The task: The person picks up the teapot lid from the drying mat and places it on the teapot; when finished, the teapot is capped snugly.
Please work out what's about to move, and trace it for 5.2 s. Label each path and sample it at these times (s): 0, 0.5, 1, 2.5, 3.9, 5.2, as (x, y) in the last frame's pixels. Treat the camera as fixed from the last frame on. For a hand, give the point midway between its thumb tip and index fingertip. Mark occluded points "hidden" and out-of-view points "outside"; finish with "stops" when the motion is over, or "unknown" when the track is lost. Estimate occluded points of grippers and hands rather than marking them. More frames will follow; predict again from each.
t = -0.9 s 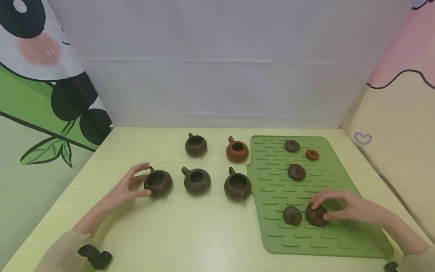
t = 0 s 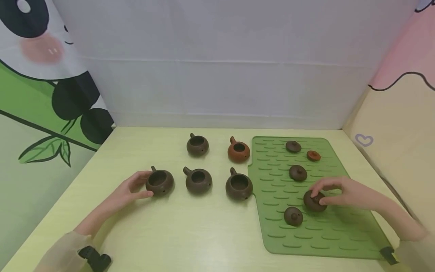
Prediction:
large dark brown teapot lid: (315, 200) (287, 168) (251, 150) (164, 155) (159, 180) (159, 179)
right hand: (309, 198) (282, 166) (246, 148) (161, 150) (150, 174) (152, 167)

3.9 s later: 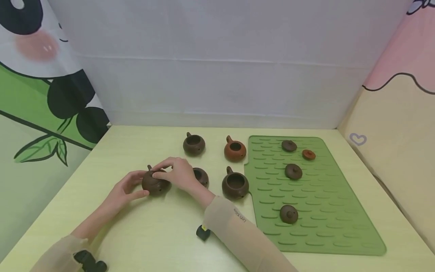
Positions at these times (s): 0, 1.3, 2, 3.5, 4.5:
left hand: (143, 180) (142, 180) (142, 178) (182, 182) (187, 177)
right hand: (146, 173) (149, 166) (187, 137) (277, 177) (285, 199)

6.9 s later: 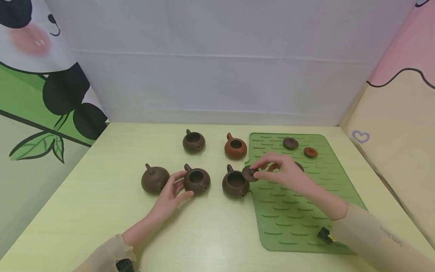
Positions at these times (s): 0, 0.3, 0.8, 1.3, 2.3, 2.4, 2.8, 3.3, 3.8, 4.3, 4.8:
dark brown teapot lid: (250, 174) (228, 166) (203, 165) (194, 169) (196, 176) stops
left hand: (184, 181) (184, 181) (184, 181) (185, 181) (184, 180) (184, 180) (185, 180) (184, 180) (184, 180) (192, 173) (223, 181)
right hand: (247, 172) (224, 165) (199, 163) (191, 166) (190, 174) (189, 174) (190, 174) (190, 174) (194, 172) (218, 151) (260, 125)

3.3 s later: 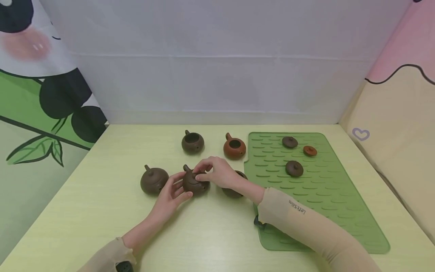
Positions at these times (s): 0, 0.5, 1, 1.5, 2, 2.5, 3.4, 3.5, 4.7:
dark brown teapot lid: (294, 168) (294, 168) (294, 168) (294, 168) (294, 168) (294, 168) (294, 168) (294, 168) (269, 168)
left hand: (184, 181) (184, 181) (191, 174) (222, 181) stops
right hand: (189, 175) (193, 173) (216, 151) (258, 125) (274, 137) (284, 151) (289, 166) (289, 166) (266, 164)

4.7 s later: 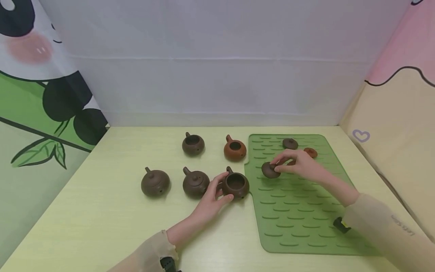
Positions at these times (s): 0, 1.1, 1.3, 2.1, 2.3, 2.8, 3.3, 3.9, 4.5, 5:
dark brown teapot lid: (271, 170) (236, 178) stops
left hand: (225, 183) (225, 183) (224, 183) (224, 182) (222, 183) (209, 163) (197, 129) (188, 126) (182, 141) (183, 142)
right hand: (267, 166) (233, 174) (232, 175) (230, 177) (230, 178) (230, 178) (231, 178) (231, 178) (231, 178) (254, 150)

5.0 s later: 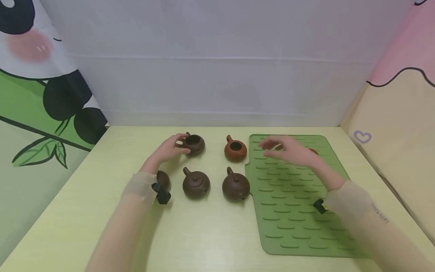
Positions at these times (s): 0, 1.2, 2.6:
small dark brown teapot lid: hidden (291, 144) (247, 120)
right hand: (255, 150) (286, 139) (243, 116)

